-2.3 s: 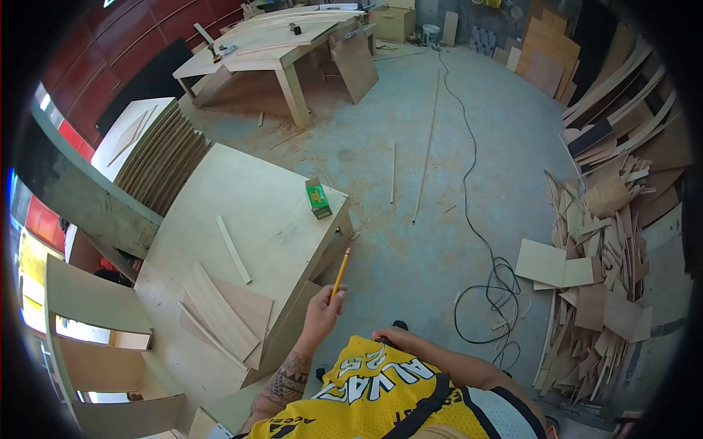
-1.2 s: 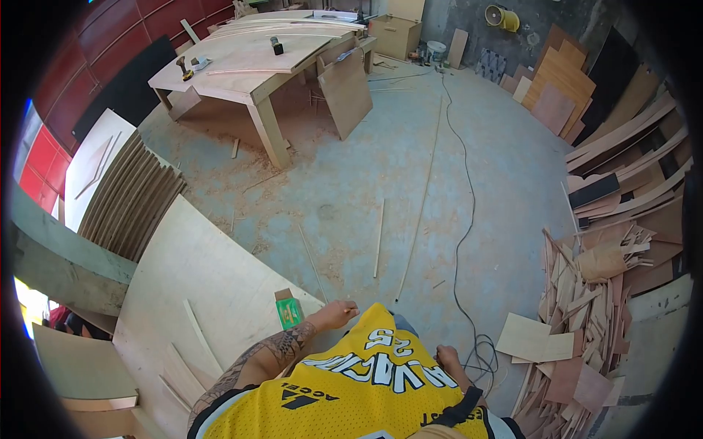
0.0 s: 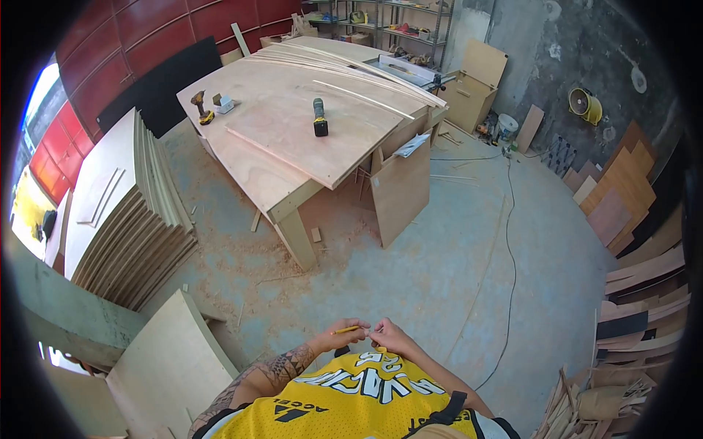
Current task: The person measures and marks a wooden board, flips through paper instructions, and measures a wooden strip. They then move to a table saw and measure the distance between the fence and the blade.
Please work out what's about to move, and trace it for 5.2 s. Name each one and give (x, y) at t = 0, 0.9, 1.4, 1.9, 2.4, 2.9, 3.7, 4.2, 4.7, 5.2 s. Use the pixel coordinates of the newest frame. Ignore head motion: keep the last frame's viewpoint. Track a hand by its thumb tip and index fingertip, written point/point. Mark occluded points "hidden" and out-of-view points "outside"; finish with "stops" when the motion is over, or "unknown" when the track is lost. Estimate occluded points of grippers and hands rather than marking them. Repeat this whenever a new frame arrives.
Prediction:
yellow pencil: (347, 329) (246, 154) (265, 142) (254, 135) (249, 143) (265, 143) (273, 148) (298, 167) (304, 172) (283, 164)
tape measure with yellow blade: (373, 333) (326, 180) (301, 153) (288, 143) (295, 160) (298, 152) (296, 154) (297, 164) (294, 163) (290, 164)
left hand: (365, 333)/(368, 330) (257, 151)/(260, 153) (272, 132)/(272, 135) (262, 126)/(265, 131) (253, 136)/(248, 140) (282, 130)/(288, 136) (289, 149)/(292, 148) (309, 169)/(320, 170) (312, 173)/(319, 175) (290, 165)/(296, 165)
right hand: (367, 333)/(377, 331) (403, 214)/(402, 214) (355, 187)/(358, 191) (353, 182)/(356, 185) (359, 189)/(360, 193) (356, 194)/(357, 198) stops

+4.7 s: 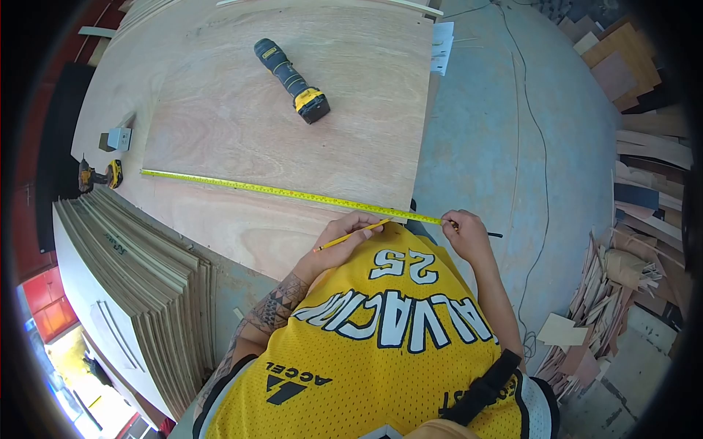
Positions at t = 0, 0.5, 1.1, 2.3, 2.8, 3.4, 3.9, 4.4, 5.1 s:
yellow pencil: (349, 236) (295, 228) (238, 205) (246, 197) (246, 198) (241, 200) (237, 202) (252, 208) (251, 209)
tape measure with yellow blade: (299, 195) (289, 193) (283, 191) (292, 192) stops
left hand: (368, 234)/(377, 223) (307, 223)/(316, 215) (267, 194)/(268, 191) (278, 198)/(274, 197) (279, 197)/(275, 196) (278, 195)/(274, 194) (271, 182)/(273, 180) stops
right hand: (445, 223)/(445, 223) (446, 223)/(445, 221) (448, 221)/(448, 219) (447, 222)/(447, 220) (447, 222)/(446, 221) (446, 222)/(446, 220) (443, 223)/(444, 223) (436, 221)/(437, 219) (418, 218)/(418, 215)

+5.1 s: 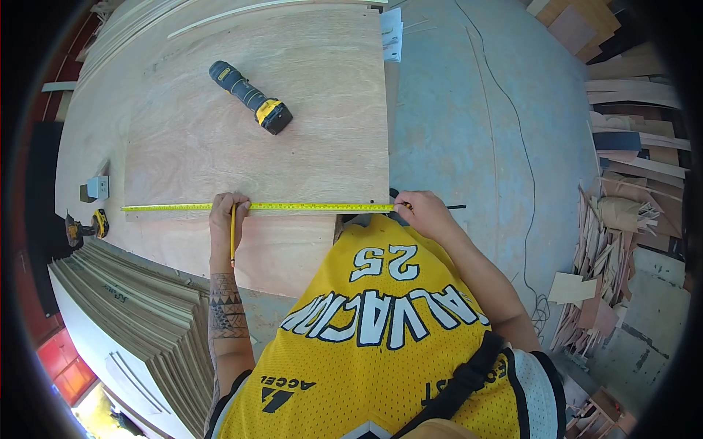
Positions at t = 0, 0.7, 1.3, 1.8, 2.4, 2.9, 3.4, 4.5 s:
yellow pencil: (233, 234) (231, 233) (215, 236) (176, 239) (140, 222) (140, 227) (162, 259) (157, 264)
tape measure with yellow blade: (269, 206) (268, 206) (256, 206) (231, 206) (229, 206) (229, 211) (255, 221) (274, 215)
plywood board: (258, 115) (258, 115) (258, 115) (258, 115) (258, 115) (249, 117) (246, 128) (250, 123)
left hand: (246, 204)/(244, 201) (246, 204)/(243, 201) (221, 201)/(223, 194) (161, 219)/(164, 213) (133, 213)/(126, 225) (132, 215)/(126, 227) (153, 246)/(147, 258) (152, 251)/(151, 255)
right hand: (399, 209)/(398, 206) (399, 206)/(394, 204) (398, 203)/(396, 202) (403, 203)/(402, 199) (410, 211)/(410, 209) (414, 206)/(415, 205) (435, 183)/(440, 178) (437, 176)/(440, 167)

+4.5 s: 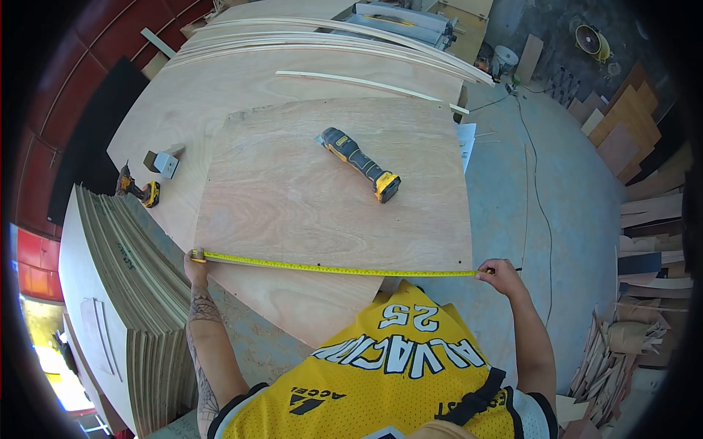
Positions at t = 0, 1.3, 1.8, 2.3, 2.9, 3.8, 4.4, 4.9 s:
right hand: (478, 279)/(482, 272) (473, 262)/(478, 262) (471, 264)/(474, 263) (473, 263)/(473, 263) (485, 264)/(484, 262) (480, 266)/(484, 264) (472, 266)/(474, 262) (472, 265)/(472, 263)

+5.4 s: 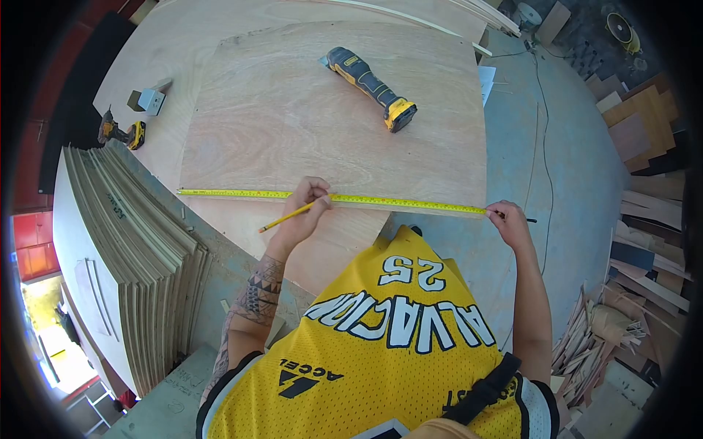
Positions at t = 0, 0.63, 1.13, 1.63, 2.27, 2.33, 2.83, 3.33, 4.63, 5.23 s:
yellow pencil: (292, 214) (329, 210) (331, 208) (330, 208) (329, 207) (329, 208) (329, 206) (329, 203) (303, 192) (302, 192)
tape measure with yellow blade: (341, 199) (365, 200) (367, 200) (366, 199) (366, 200) (367, 200) (366, 200) (367, 200) (361, 200) (352, 199)
left hand: (327, 198)/(326, 190) (357, 208)/(354, 203) (358, 208)/(355, 204) (358, 209)/(355, 205) (358, 209)/(355, 205) (358, 209)/(355, 205) (357, 208)/(355, 206) (358, 207)/(354, 204) (342, 197)/(341, 196) (343, 196)/(340, 195)

